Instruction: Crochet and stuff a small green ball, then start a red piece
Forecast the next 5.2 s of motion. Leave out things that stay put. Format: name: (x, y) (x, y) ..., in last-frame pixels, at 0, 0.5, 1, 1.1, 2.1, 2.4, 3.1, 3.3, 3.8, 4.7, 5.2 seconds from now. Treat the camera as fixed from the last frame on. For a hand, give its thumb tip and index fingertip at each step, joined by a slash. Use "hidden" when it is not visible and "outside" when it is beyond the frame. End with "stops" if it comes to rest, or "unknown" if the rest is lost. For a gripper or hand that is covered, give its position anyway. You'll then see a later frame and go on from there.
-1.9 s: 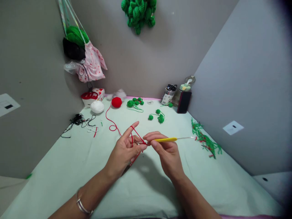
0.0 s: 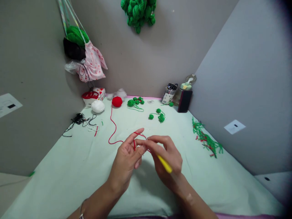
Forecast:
yellow-handled crochet hook: (165, 164) (173, 144) (176, 139) (165, 167) (175, 144) (165, 171) (175, 141) (175, 142) (176, 139) (178, 139) (170, 166)
left hand: (149, 142)/(145, 129) (153, 146)/(148, 130) (149, 144)/(147, 131) (152, 147)/(146, 129) (152, 145)/(150, 134) (151, 143)/(150, 133) (154, 146)/(151, 134) (152, 143)/(150, 133) (151, 143)/(146, 130) (151, 145)/(149, 134) (152, 143)/(151, 135)
right hand: (151, 147)/(143, 143) (155, 141)/(150, 142) (159, 141)/(153, 141) (153, 147)/(146, 144) (158, 141)/(153, 143) (152, 149)/(144, 144) (159, 140)/(154, 140) (155, 143)/(150, 142) (159, 140)/(154, 140) (163, 140)/(157, 141) (154, 148)/(148, 144)

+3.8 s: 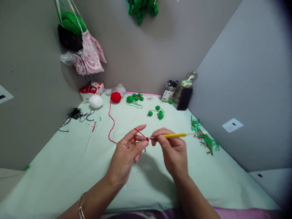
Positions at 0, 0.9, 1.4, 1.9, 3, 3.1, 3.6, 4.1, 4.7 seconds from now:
yellow-handled crochet hook: (176, 136) (178, 136) (169, 162) (173, 138) (176, 153) (176, 136) (183, 141) (160, 165) (174, 137)
left hand: (150, 139)/(145, 126) (150, 141)/(148, 130) stops
right hand: (158, 136)/(153, 137) (162, 136)/(156, 138) (152, 144)/(146, 140) (156, 135)/(151, 135) (155, 140)/(150, 139) (159, 137)/(154, 139) (160, 140)/(154, 139) (150, 144)/(142, 142) (156, 136)/(151, 136)

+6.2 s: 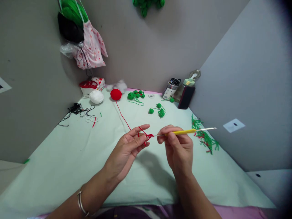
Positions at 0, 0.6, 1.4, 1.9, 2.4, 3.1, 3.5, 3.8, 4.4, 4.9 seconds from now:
yellow-handled crochet hook: (184, 132) (173, 167) (174, 139) (165, 164) (172, 142) (171, 140) (169, 142) (170, 143) (174, 146) (173, 139)
red crochet piece: (149, 137) (149, 138) (149, 139) (150, 142) (151, 144) (151, 141) (149, 145) (152, 151) (160, 156) (158, 143)
left hand: (150, 136)/(150, 127) (152, 138)/(154, 135) (152, 140)/(153, 128) (151, 135)/(151, 128) (152, 137)/(149, 125) (148, 137)/(149, 126) (150, 140)/(152, 127) (150, 147)/(156, 133) (147, 155)/(160, 144) (148, 138)/(151, 127)
right hand: (166, 134)/(160, 135) (155, 144)/(150, 140) (156, 136)/(152, 137) (152, 143)/(146, 139) (154, 136)/(149, 136) (151, 138)/(153, 137) (150, 141)/(153, 141) (156, 148)/(159, 147) (165, 155)/(166, 151) (161, 142)/(164, 141)

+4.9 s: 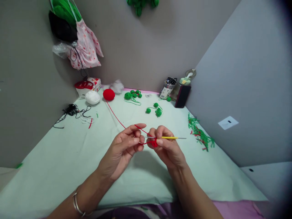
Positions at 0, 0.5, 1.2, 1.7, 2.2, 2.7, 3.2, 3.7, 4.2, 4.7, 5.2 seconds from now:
yellow-handled crochet hook: (167, 138) (167, 141) (167, 142) (167, 142) (170, 146) (171, 134) (182, 139) (190, 159) (181, 142) (175, 138) (180, 140)
red crochet piece: (153, 142) (147, 141) (146, 140) (145, 140) (148, 139) (146, 140) (148, 142) (147, 142) (151, 146) (154, 146) (153, 144)
left hand: (142, 137)/(146, 127) (148, 142)/(147, 131) (144, 137)/(144, 129) (146, 138)/(143, 127) (148, 137)/(145, 128) (147, 138)/(140, 121) (147, 138)/(147, 125) (147, 140)/(147, 129) (148, 141)/(146, 125) (150, 138)/(144, 119) (151, 142)/(146, 126)
right hand: (156, 141)/(159, 140) (148, 140)/(152, 140) (147, 139)/(150, 139) (146, 139)/(149, 138) (150, 137)/(152, 138) (158, 135)/(153, 135) (163, 139)/(157, 139) (160, 147)/(154, 144) (162, 141)/(156, 142) (166, 137)/(161, 139) (168, 138)/(164, 139)

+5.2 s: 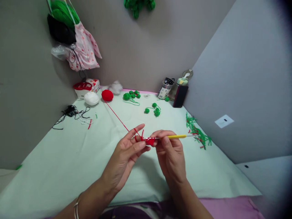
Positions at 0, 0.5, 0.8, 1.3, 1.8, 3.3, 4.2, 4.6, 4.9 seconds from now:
yellow-handled crochet hook: (174, 137) (175, 139) (179, 146) (176, 149) (180, 140) (187, 148) (176, 140) (185, 142) (167, 170)
red crochet piece: (150, 142) (150, 143) (149, 143) (149, 145) (143, 142) (147, 143) (145, 144) (143, 141) (145, 141)
left hand: (147, 140)/(143, 125) (140, 146)/(139, 127) (147, 138)/(145, 128) (150, 144)/(145, 126) (143, 139)/(145, 128) (147, 140)/(148, 131) (146, 139)/(143, 128) (146, 138)/(145, 130) (150, 142)/(145, 126)
right hand: (163, 136)/(159, 137) (163, 137)/(157, 139) (160, 141)/(154, 142) (152, 144)/(147, 140) (166, 137)/(160, 138) (162, 143)/(156, 141) (163, 140)/(158, 139) (166, 139)/(160, 139) (152, 147)/(147, 142)

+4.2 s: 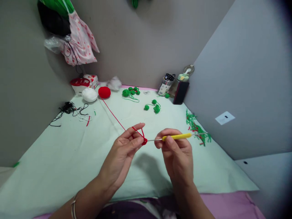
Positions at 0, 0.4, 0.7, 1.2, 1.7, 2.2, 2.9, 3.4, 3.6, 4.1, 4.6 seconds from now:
yellow-handled crochet hook: (177, 137) (187, 139) (168, 168) (160, 174) (180, 145) (180, 140) (181, 157) (179, 160) (178, 162) (168, 171) (184, 142)
red crochet piece: (145, 141) (143, 138) (145, 138) (148, 139) (150, 143) (154, 140) (149, 139) (148, 140) (147, 141) (149, 139) (143, 140)
left hand: (145, 136)/(143, 125) (145, 135)/(145, 127) (150, 139)/(145, 123) (148, 137)/(146, 125) (150, 139)/(147, 125) (149, 137)/(145, 122) (147, 136)/(146, 124) (149, 137)/(141, 121) (147, 137)/(144, 124) (150, 139)/(147, 125) (143, 136)/(144, 125)
right hand: (164, 137)/(158, 136) (167, 136)/(160, 136) (152, 144)/(147, 139) (151, 149)/(143, 145) (158, 140)/(153, 140) (163, 137)/(159, 137) (157, 143)/(153, 141) (154, 146)/(149, 142) (155, 146)/(151, 142) (154, 146)/(150, 141) (167, 138)/(162, 138)

